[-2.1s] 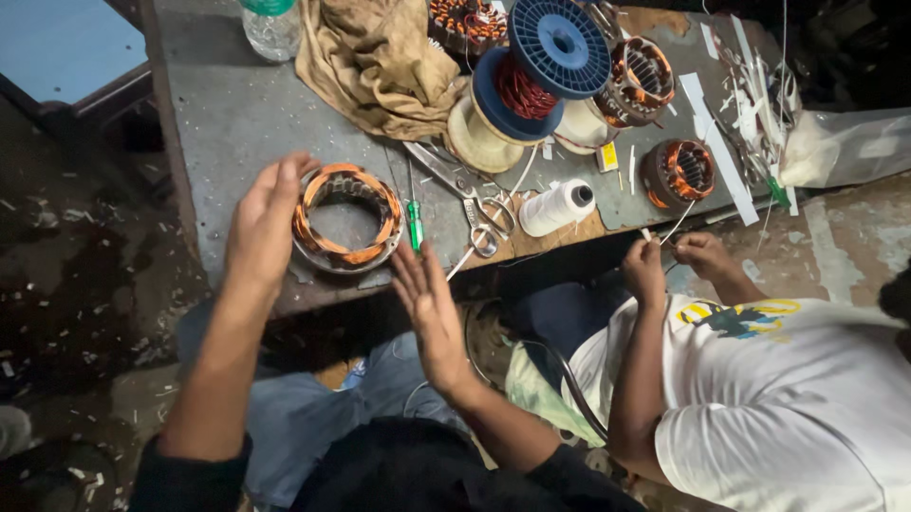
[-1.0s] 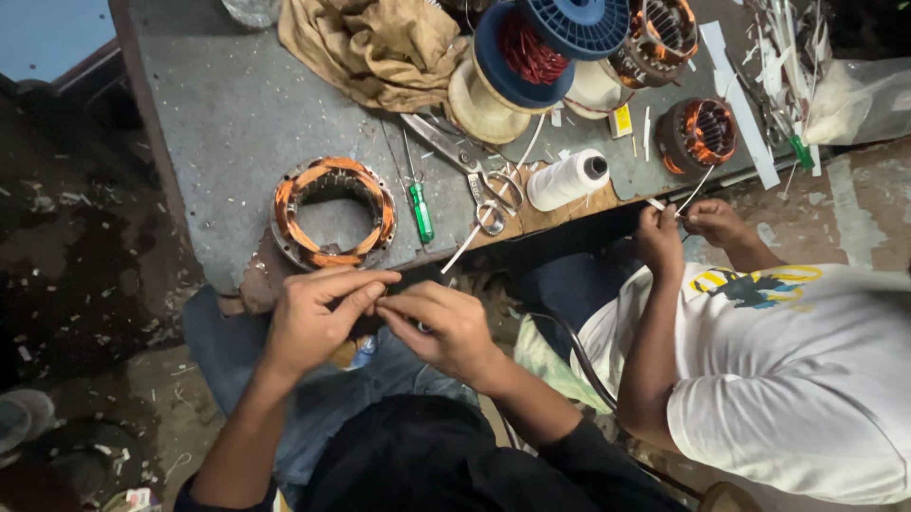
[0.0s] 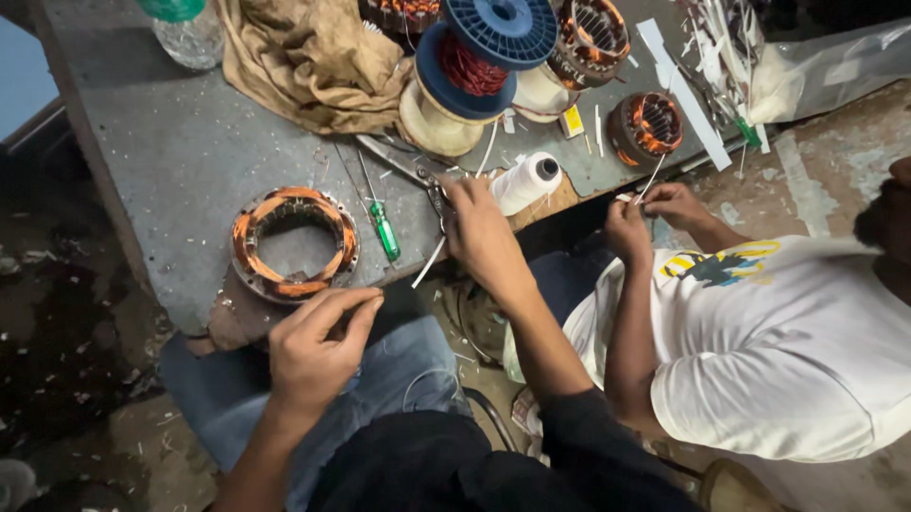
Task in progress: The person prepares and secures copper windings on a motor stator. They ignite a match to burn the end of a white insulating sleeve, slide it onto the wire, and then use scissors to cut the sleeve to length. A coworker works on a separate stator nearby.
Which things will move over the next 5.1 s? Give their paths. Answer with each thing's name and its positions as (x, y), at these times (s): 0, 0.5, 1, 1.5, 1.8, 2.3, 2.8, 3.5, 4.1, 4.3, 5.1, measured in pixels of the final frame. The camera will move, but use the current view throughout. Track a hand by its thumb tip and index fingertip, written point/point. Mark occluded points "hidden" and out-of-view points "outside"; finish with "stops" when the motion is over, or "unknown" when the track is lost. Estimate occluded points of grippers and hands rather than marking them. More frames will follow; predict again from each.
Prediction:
large steel scissors: (426, 178) (428, 182) (467, 187) (454, 318) (460, 236) (431, 179) stops
yellow matchbox: (571, 121) (571, 121) (571, 121) (571, 121) (571, 121) (571, 121) (570, 119) (475, 247) (382, 374) (368, 391) (359, 384)
wooden matchstick: (588, 144) (588, 144) (588, 144) (588, 144) (588, 144) (588, 144) (586, 143) (584, 142) (364, 404) (390, 362) (404, 348)
left hand: (374, 299)/(370, 288) (377, 292)/(371, 282) (379, 292)/(373, 282) (391, 290)/(386, 279) (375, 290)/(371, 282) (350, 305)/(337, 308) (360, 297)/(351, 289) (369, 308)/(361, 289) (346, 350)/(383, 341) (360, 360)/(375, 352) (340, 364)/(358, 353)
right hand: (457, 223)/(447, 172) (445, 234)/(441, 172) (474, 240)/(484, 185) (447, 364)/(455, 302) (450, 281)/(471, 227) (427, 302)/(425, 286) (559, 109)/(580, 89) (589, 137)/(598, 136) (385, 403)/(383, 390) (397, 371)/(394, 360) (423, 345)/(419, 338)

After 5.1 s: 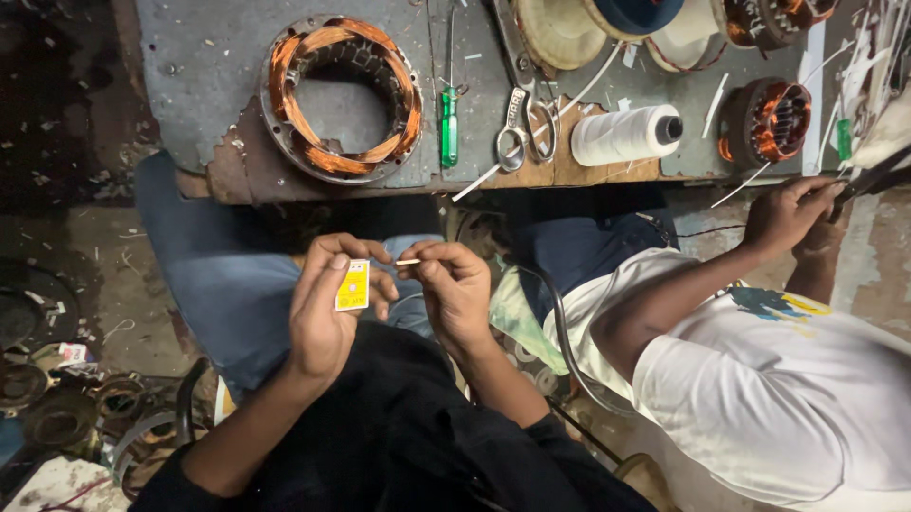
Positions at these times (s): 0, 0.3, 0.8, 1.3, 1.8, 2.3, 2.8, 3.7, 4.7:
yellow matchbox: (353, 284) (358, 294) (359, 280) (329, 281) (290, 260) (202, 70) (209, 72) (212, 72) (198, 72)
wooden matchstick: (408, 262) (405, 265) (424, 251) (443, 238) (470, 200) (470, 196) (475, 204) (478, 203) (445, 127)
left hand: (338, 256)/(360, 250) (351, 253)/(353, 250) (347, 248)/(344, 241) (317, 249)/(309, 240) (271, 235)/(249, 224) (210, 65)/(193, 28) (218, 69)/(207, 45) (220, 72)/(219, 53) (208, 45)/(204, 39)
right hand: (428, 265)/(425, 256) (418, 268)/(425, 255) (403, 327)/(395, 324) (463, 239)/(466, 232) (496, 203)/(493, 190) (491, 199)/(489, 188) (500, 206)/(496, 196) (496, 206)/(494, 195) (461, 150)/(471, 135)

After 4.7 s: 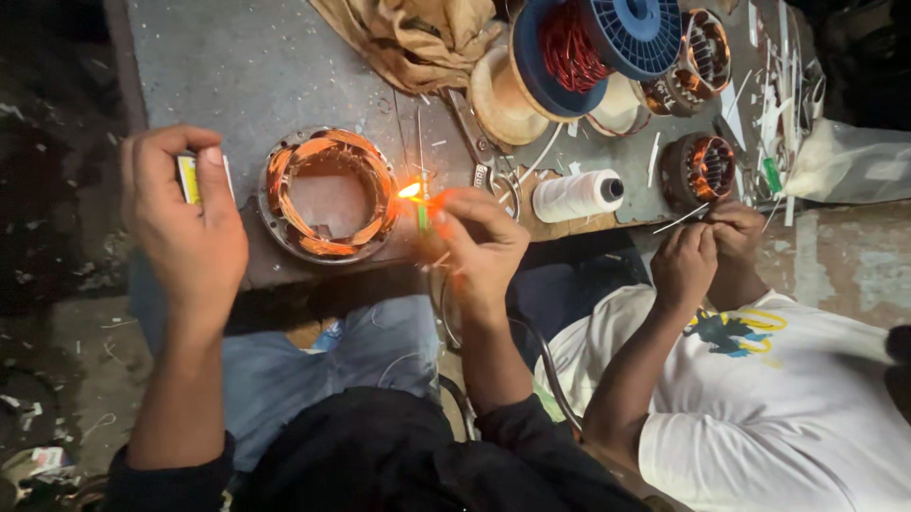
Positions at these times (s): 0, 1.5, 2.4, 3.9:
wooden matchstick: (421, 201) (433, 213) (429, 224) (431, 183)
right hand: (437, 219)/(445, 205) (448, 226)/(458, 215) (442, 236)/(455, 227) (444, 196)/(454, 187)

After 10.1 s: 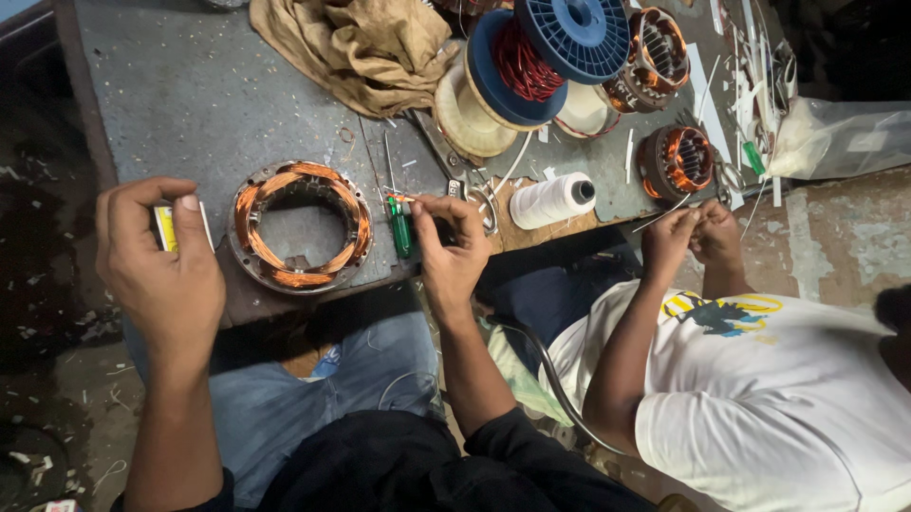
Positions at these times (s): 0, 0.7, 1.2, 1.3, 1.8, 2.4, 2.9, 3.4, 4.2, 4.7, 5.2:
yellow matchbox: (178, 228) (177, 228) (175, 225) (172, 221) (178, 343) (324, 381) (330, 359) (339, 356) (308, 371) (327, 360) (339, 362)
wooden matchstick: (403, 198) (407, 200) (458, 176) (512, 125) hidden hidden hidden hidden hidden hidden hidden
wooden matchstick: hidden hidden hidden hidden hidden hidden hidden hidden (389, 324) (380, 356) hidden
left hand: (187, 201)/(181, 199) (184, 205)/(182, 200) (180, 202)/(172, 198) (177, 196)/(169, 192) (164, 317)/(141, 311) (302, 356)/(316, 345) (316, 321)/(326, 322) (340, 303)/(337, 317) (291, 331)/(322, 331) (294, 333)/(317, 342) (314, 342)/(315, 333)
right hand: (418, 210)/(433, 206) (418, 210)/(433, 205) (476, 179)/(485, 182) (504, 147)/(508, 146) (400, 184)/(401, 196) (334, 426)/(341, 373) (331, 397)/(341, 370) (359, 375)/(336, 379) (395, 337)/(403, 317) (380, 361)/(382, 351) (388, 370)/(367, 354)

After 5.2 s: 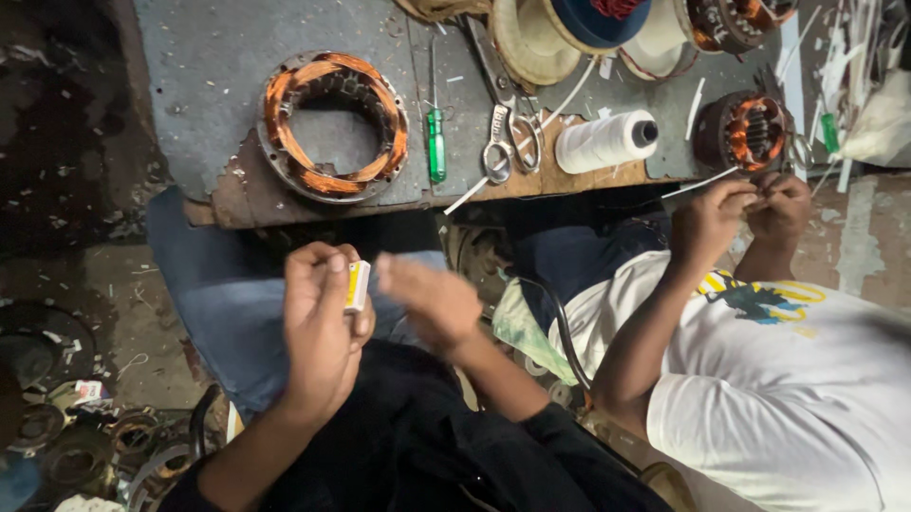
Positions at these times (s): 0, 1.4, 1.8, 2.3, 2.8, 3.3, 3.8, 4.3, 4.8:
yellow matchbox: (356, 286) hidden hidden outside outside outside outside hidden hidden
wooden matchstick: hidden (414, 27) (407, 37) (405, 45) (405, 45) stops
left hand: (333, 262)/(335, 253) outside outside outside outside outside outside stops
right hand: (403, 302)/(384, 283) (428, 14)/outside (427, 28)/(420, 12) (426, 44)/(421, 27) stops

